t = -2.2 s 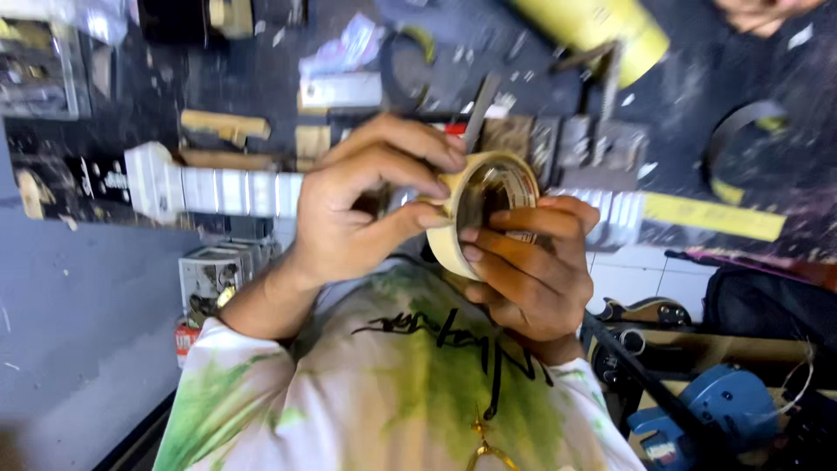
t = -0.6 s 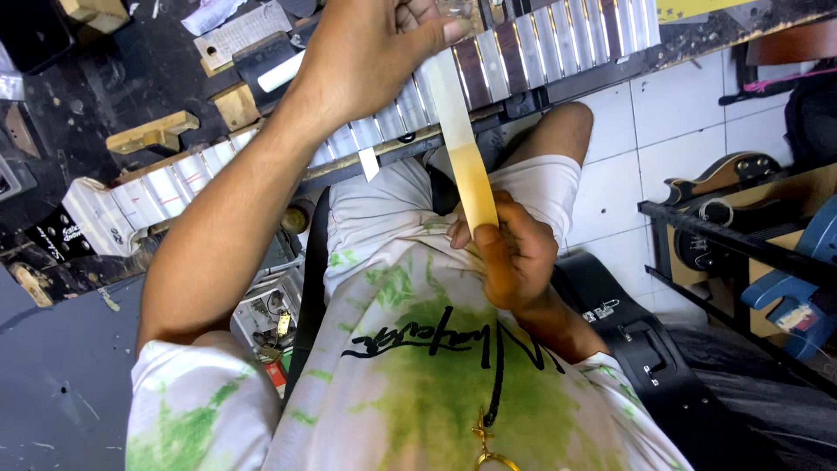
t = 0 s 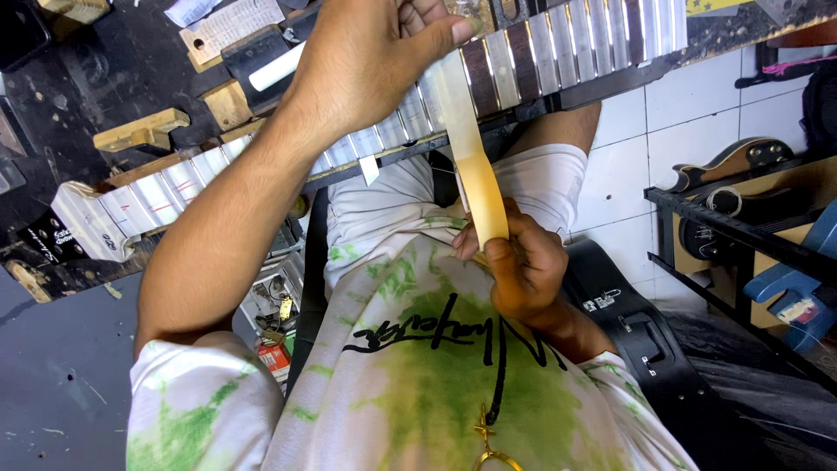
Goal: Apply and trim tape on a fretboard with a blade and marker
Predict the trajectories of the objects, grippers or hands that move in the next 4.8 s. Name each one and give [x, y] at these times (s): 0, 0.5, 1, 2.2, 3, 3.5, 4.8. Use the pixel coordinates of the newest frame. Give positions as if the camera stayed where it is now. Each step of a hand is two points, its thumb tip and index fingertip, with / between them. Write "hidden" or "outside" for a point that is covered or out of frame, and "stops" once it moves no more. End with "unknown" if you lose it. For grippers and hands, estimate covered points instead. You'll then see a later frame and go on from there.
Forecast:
roll of masking tape: [481, 203] [482, 200] [478, 192] [440, 179] [440, 179] [440, 179] [473, 203]
steel cutter blade: [369, 169] [369, 169] [369, 169] [369, 169] [381, 168] [410, 267] hidden
left hand: [464, 24]/[439, 43] [462, 21]/[432, 27] [463, 36]/[435, 0] [421, 224]/[414, 245] [392, 194]/[389, 187] [441, 255]/[425, 263] [510, 225]/[483, 232]
right hand: [494, 240]/[475, 238] [499, 233]/[477, 235] [488, 221]/[474, 219] [607, 156]/[596, 161] [441, 225]/[433, 228] [455, 244]/[463, 226] [473, 145]/[471, 133]

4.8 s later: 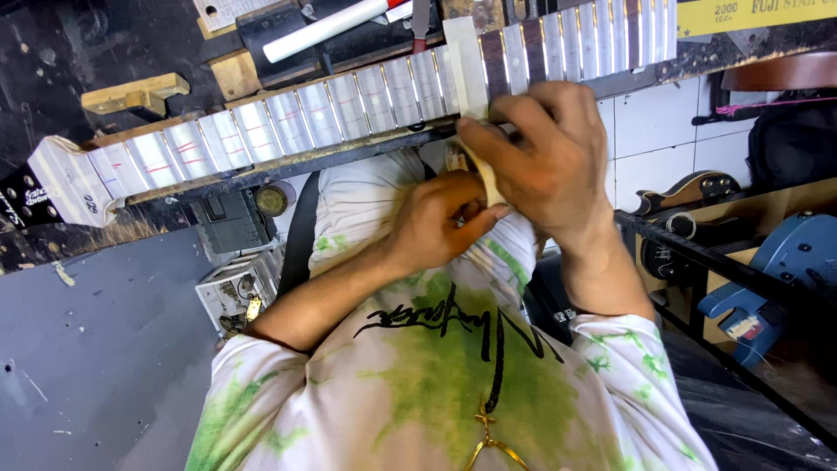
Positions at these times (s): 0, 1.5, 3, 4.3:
roll of masking tape: [481, 177] [365, 71] [355, 61] [417, 76]
steel cutter blade: hidden [507, 69] hidden [500, 130]
left hand: [505, 212]/[478, 219] [454, 123]/[412, 72] [460, 120]/[398, 79] [451, 131]/[438, 110]
right hand: [478, 131]/[477, 119] [516, 100]/[530, 82] [507, 173]/[487, 143] [514, 149]/[505, 128]

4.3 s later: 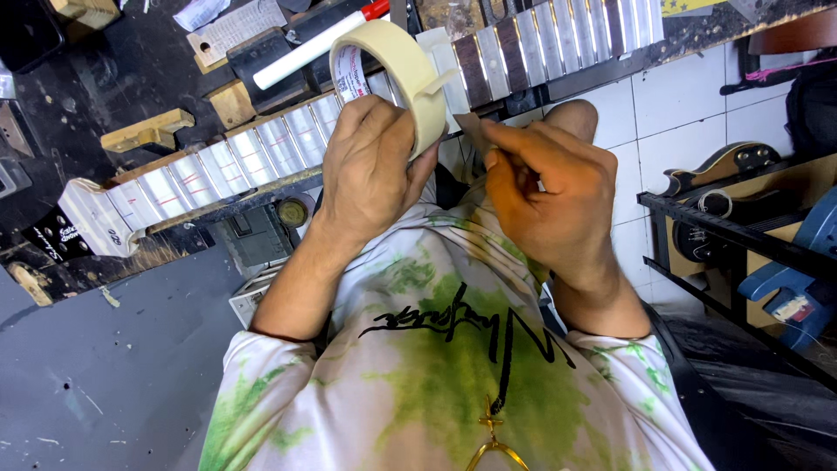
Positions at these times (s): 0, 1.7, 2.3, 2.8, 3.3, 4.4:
roll of masking tape: [388, 85] [310, 5] hidden hidden [304, 38] [304, 38]
steel cutter blade: [471, 131] [376, 151] [367, 147] [367, 147] hidden hidden
narrow masking tape strip: hidden [393, 13] outside [385, 34] [419, 59] [599, 36]
left hand: [434, 134]/[418, 115] outside outside/[323, 50] [379, 31]/[370, 36] [408, 60]/[407, 58] outside
right hand: [496, 146]/[483, 126] [388, 172]/[387, 149] [459, 118]/[461, 117] [460, 113]/[431, 42] [423, 137]/[433, 26] [604, 80]/[571, 87]

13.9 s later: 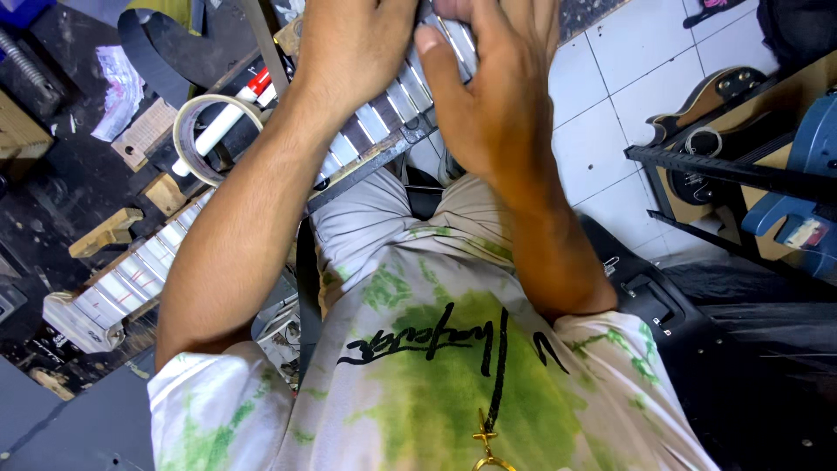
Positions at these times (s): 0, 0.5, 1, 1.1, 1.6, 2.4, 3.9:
steel cutter blade: hidden hidden hidden hidden [421, 185] [513, 25] [503, 133]
right hand: [436, 49]/[450, 30] [431, 172]/[428, 167] [316, 213]/[300, 210] [312, 210]/[298, 208] [445, 194]/[447, 160] [518, 66]/[534, 44] [543, 137]/[516, 117]

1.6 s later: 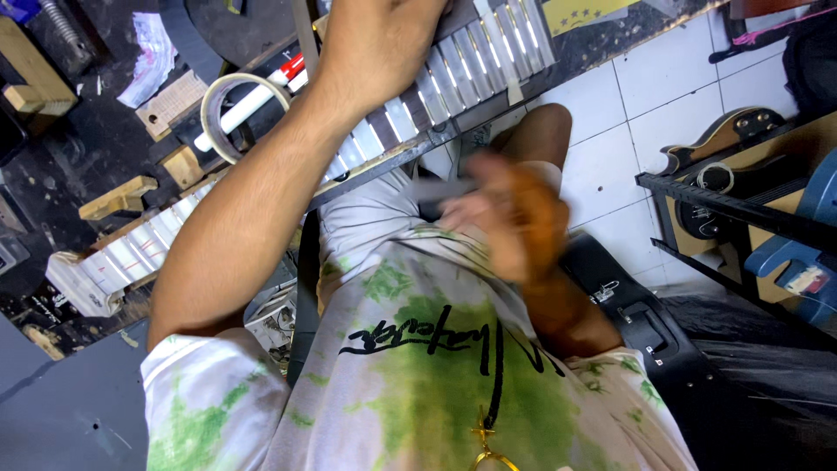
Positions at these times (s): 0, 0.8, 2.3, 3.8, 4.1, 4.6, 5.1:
steel cutter blade: [442, 190] [553, 43] [530, 148] [525, 18] [535, 26] [545, 50] [580, 73]
left hand: outside/[410, 13] outside outside [485, 31]/outside outside outside [517, 72]/outside
right hand: [463, 200]/[471, 168] [553, 84]/[572, 65] [569, 156]/[545, 134] [566, 37]/outside [575, 49]/[563, 11] [580, 73]/[573, 37] [611, 100]/[607, 66]

